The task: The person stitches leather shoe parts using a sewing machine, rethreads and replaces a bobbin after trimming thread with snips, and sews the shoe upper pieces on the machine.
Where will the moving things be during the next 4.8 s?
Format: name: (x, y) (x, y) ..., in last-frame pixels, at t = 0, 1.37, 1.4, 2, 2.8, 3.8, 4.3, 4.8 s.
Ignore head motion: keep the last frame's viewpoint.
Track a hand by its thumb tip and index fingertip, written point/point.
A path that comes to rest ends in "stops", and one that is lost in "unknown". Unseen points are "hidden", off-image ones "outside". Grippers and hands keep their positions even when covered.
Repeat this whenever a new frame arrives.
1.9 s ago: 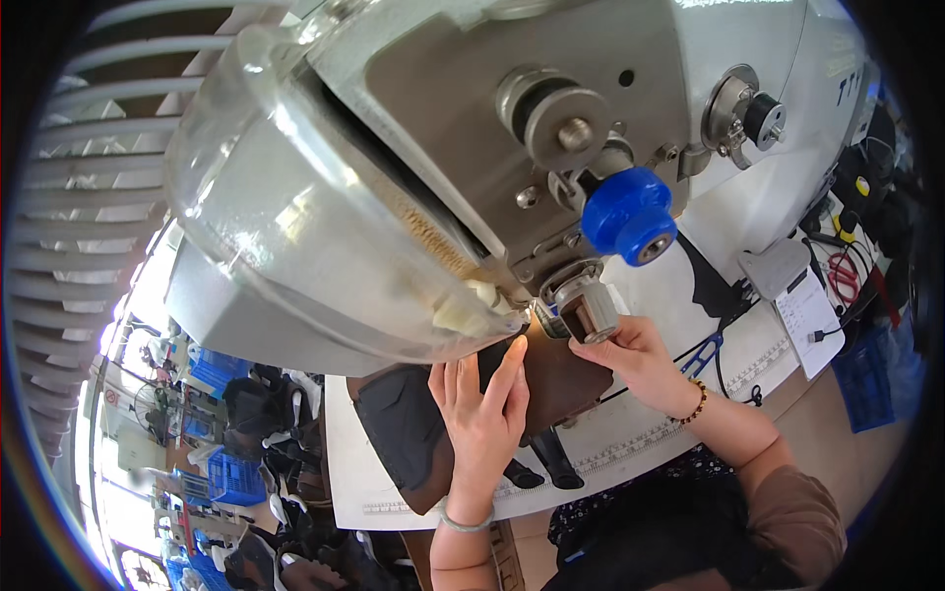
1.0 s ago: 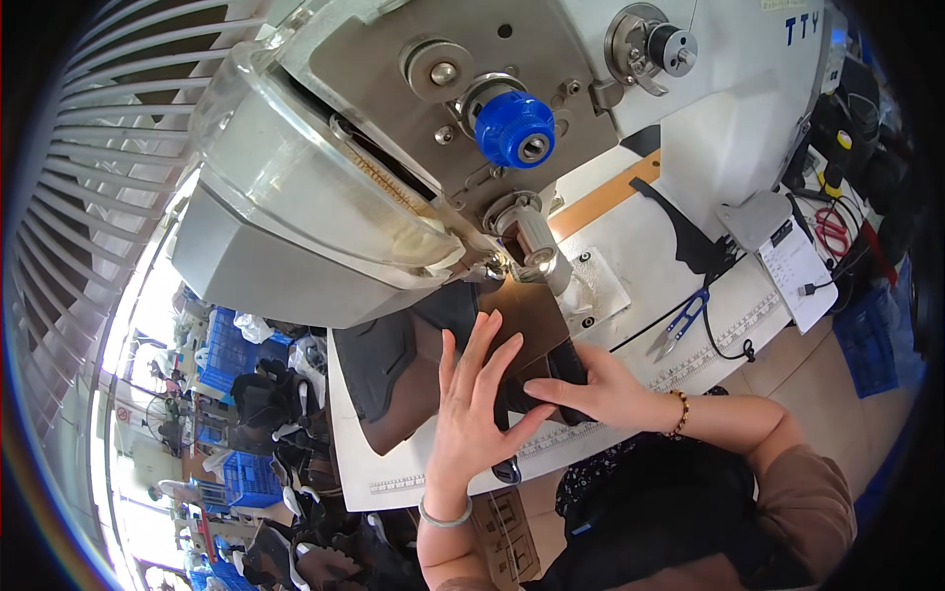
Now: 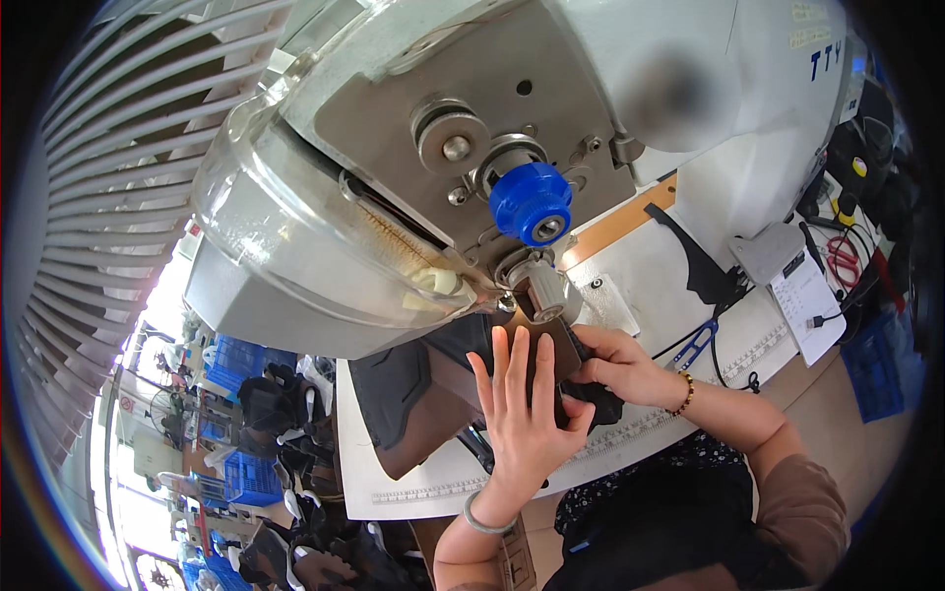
brown and black leather shoe upper: (461, 381) (472, 391) (472, 390) (470, 382) (466, 363) (475, 357) (486, 367) (475, 365)
left hand: (559, 400)/(546, 338) (572, 385)/(552, 340) (571, 384)/(552, 339) (561, 372)/(549, 336) (574, 384)/(556, 334) (520, 362)/(523, 334) (512, 357)/(520, 337) (502, 347)/(510, 327)
right hand: (576, 374)/(554, 357) (571, 338)/(574, 362) (571, 338)/(574, 362) (586, 364)/(575, 363) (569, 425)/(558, 394) (588, 292)/(555, 278) stops

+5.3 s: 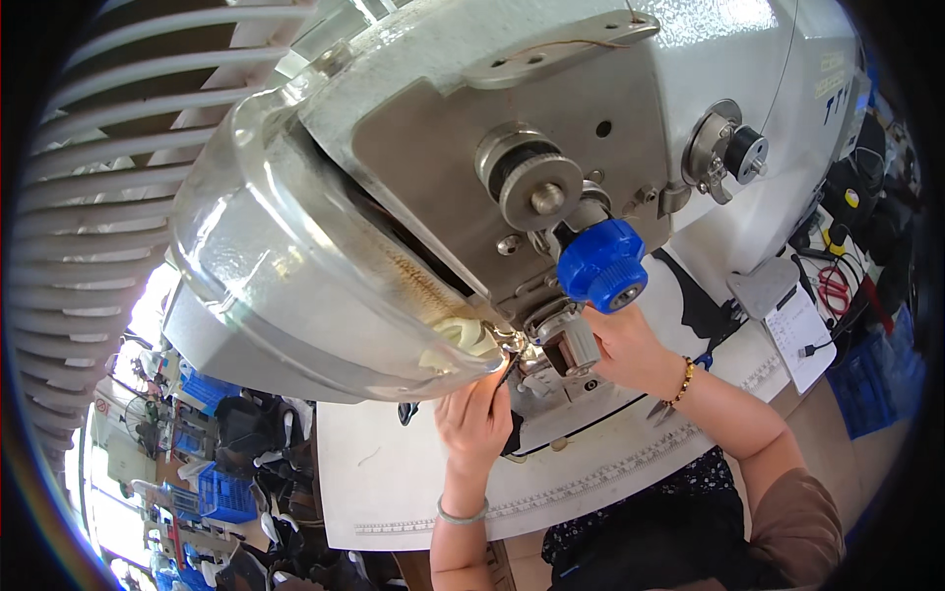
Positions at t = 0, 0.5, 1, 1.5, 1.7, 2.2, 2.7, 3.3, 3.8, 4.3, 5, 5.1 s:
brown and black leather shoe upper: (472, 393) (463, 386) (450, 386) (467, 418) stops
left hand: (496, 383)/(501, 368) (480, 393)/(492, 357) (493, 411)/(503, 358) (528, 423)/(497, 370) (521, 430)/(489, 378) (494, 428)/(500, 378) (494, 426)/(509, 384) (525, 420)/(522, 380) (507, 416)/(513, 387) (508, 405)/(513, 375) (498, 396)/(494, 370) (497, 399)/(483, 365)
right hand: (588, 330)/(553, 313) (580, 310)/(548, 305) (564, 296)/(550, 302) (540, 297)/(534, 300) (584, 325)/(579, 316) (559, 395)/(547, 402) (535, 382)/(555, 401) (542, 386)/(563, 407) (533, 376)/(544, 399) (540, 386)/(549, 401) (537, 404)/(536, 402) (536, 404)/(537, 402)

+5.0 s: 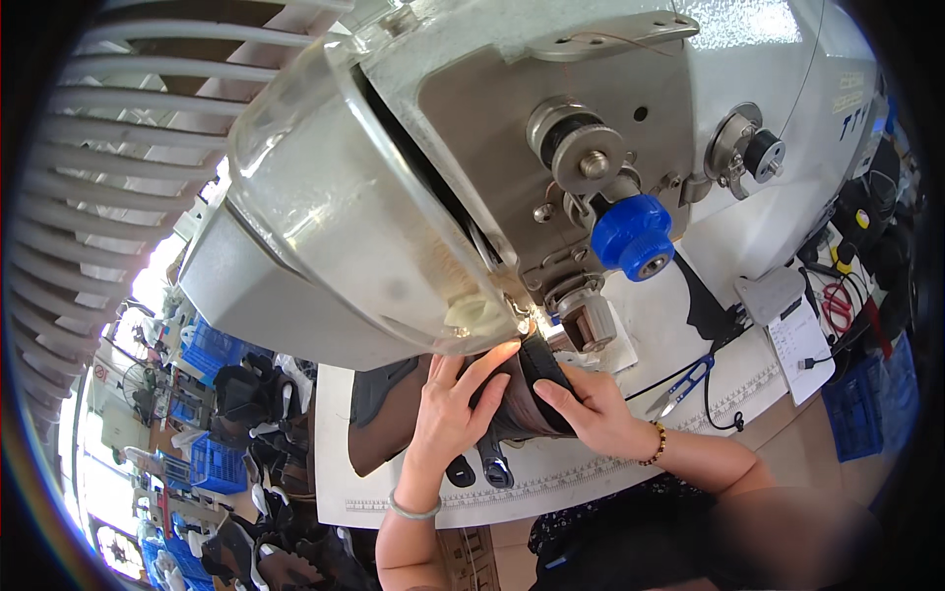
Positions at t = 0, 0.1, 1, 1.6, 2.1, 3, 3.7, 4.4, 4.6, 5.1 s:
brown and black leather shoe upper: (458, 396) (461, 399) (488, 434) (523, 435) (521, 445) (552, 433) (544, 440) (533, 438) (523, 436) (508, 424)
left hand: (501, 379)/(500, 352) (500, 381)/(489, 346) (541, 365)/(522, 320) (537, 369)/(505, 322) (539, 367)/(505, 323) (537, 360)/(498, 331) (528, 354)/(503, 315) (561, 436)/(555, 365) (548, 438)/(552, 367) (512, 434)/(549, 362)
right hand: (540, 389)/(538, 388) (538, 389)/(539, 387) (567, 359)/(567, 370) (603, 338)/(585, 335) (593, 366)/(583, 348) (604, 332)/(595, 319) (598, 324)/(579, 302) (593, 330)/(577, 314) (589, 338)/(579, 323) (589, 350)/(581, 336)

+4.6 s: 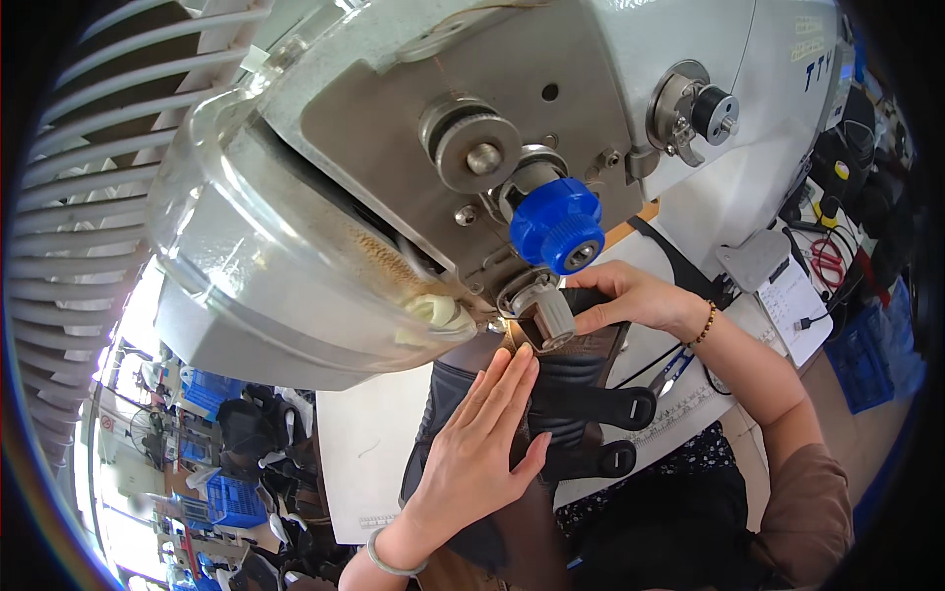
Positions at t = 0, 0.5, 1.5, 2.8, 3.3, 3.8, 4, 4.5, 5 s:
brown and black leather shoe upper: (517, 436) (499, 426) (457, 386) (457, 382) (457, 387) (463, 389) (470, 390) (468, 394) (462, 386)
left hand: (542, 435)/(536, 364) (505, 435)/(531, 359) (558, 384)/(504, 346) (539, 387)/(509, 345) (547, 390)/(507, 344) (548, 383)/(501, 345) (550, 382)/(501, 347) (531, 382)/(506, 346) (503, 383)/(509, 345)
right hand: (571, 329)/(560, 315) (573, 342)/(563, 329) (541, 333)/(562, 313) (543, 341)/(547, 363) (545, 337)/(536, 355) (541, 330)/(530, 350) (549, 360)/(541, 362) (549, 373)/(561, 366) (533, 392)/(536, 366)

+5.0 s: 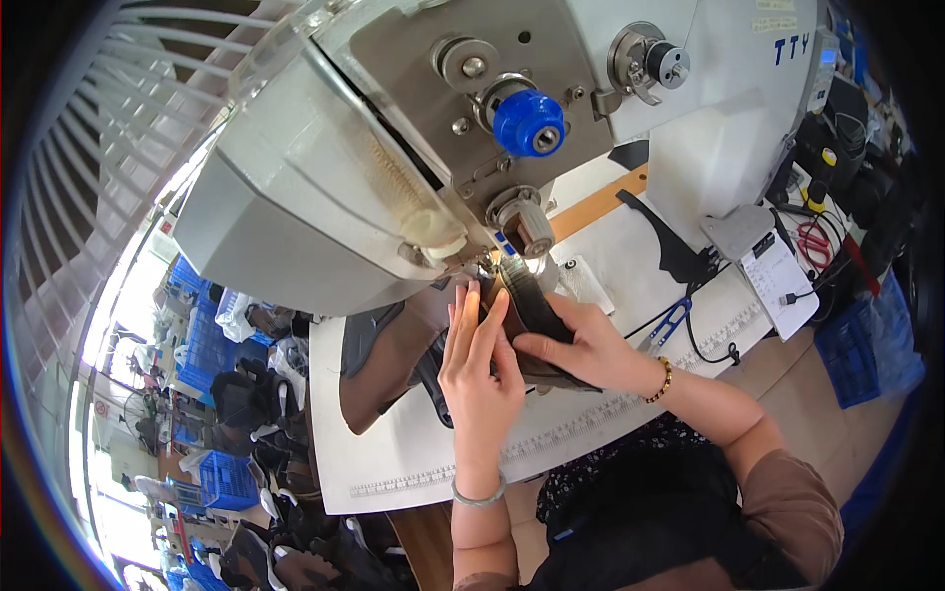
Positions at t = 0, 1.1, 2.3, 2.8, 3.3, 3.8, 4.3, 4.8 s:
brown and black leather shoe upper: (455, 337) (474, 339) (466, 346) (468, 344) (467, 347) (456, 354) stops
left hand: (495, 334)/(501, 296) (528, 453)/(522, 437) (517, 371)/(511, 335) (515, 370)/(516, 333) (511, 381)/(514, 331) (504, 391)/(531, 326) (503, 397)/(533, 322) (503, 415)/(535, 325)
right hand: (524, 344)/(527, 321) (563, 382)/(557, 338) (585, 403)/(592, 388) (584, 381)/(602, 380) (568, 387)/(575, 396) (561, 393)/(556, 407) (563, 388)/(554, 403) (563, 401)/(556, 414)

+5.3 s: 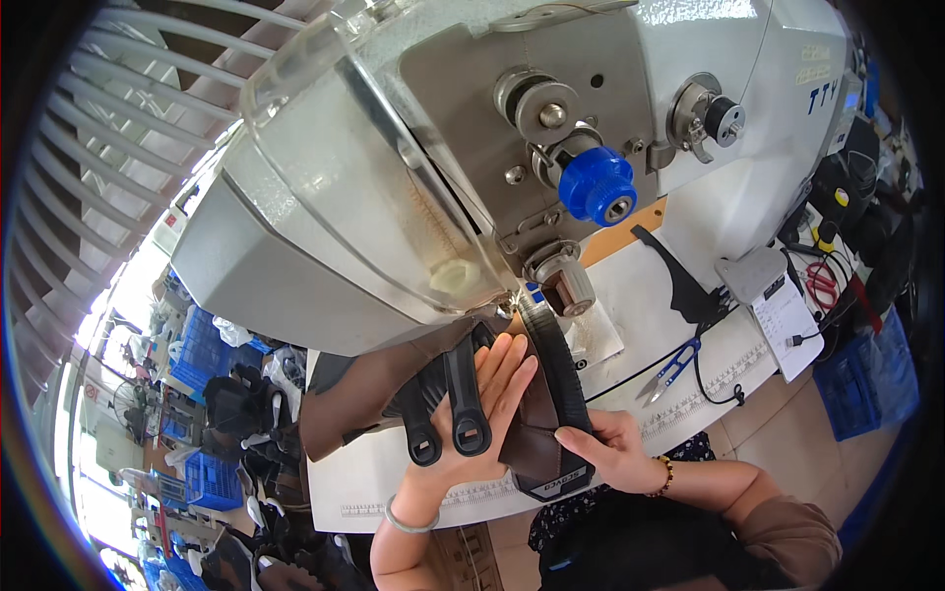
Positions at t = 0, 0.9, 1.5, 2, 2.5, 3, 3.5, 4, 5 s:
left hand: (503, 441)/(531, 356) (503, 425)/(530, 357) (501, 420)/(523, 350) (498, 416)/(520, 343) (492, 410)/(525, 350) (484, 393)/(514, 346) (482, 383)/(505, 334) (512, 372)/(521, 342) (509, 378)/(525, 344)
right hand: (561, 435)/(551, 440) (558, 420)/(546, 421) (553, 410)/(546, 420) (556, 389)/(550, 406) (551, 382)/(546, 398) (542, 357)/(530, 369) (536, 340)/(538, 369) (555, 352)/(557, 370) (554, 341)/(562, 362)

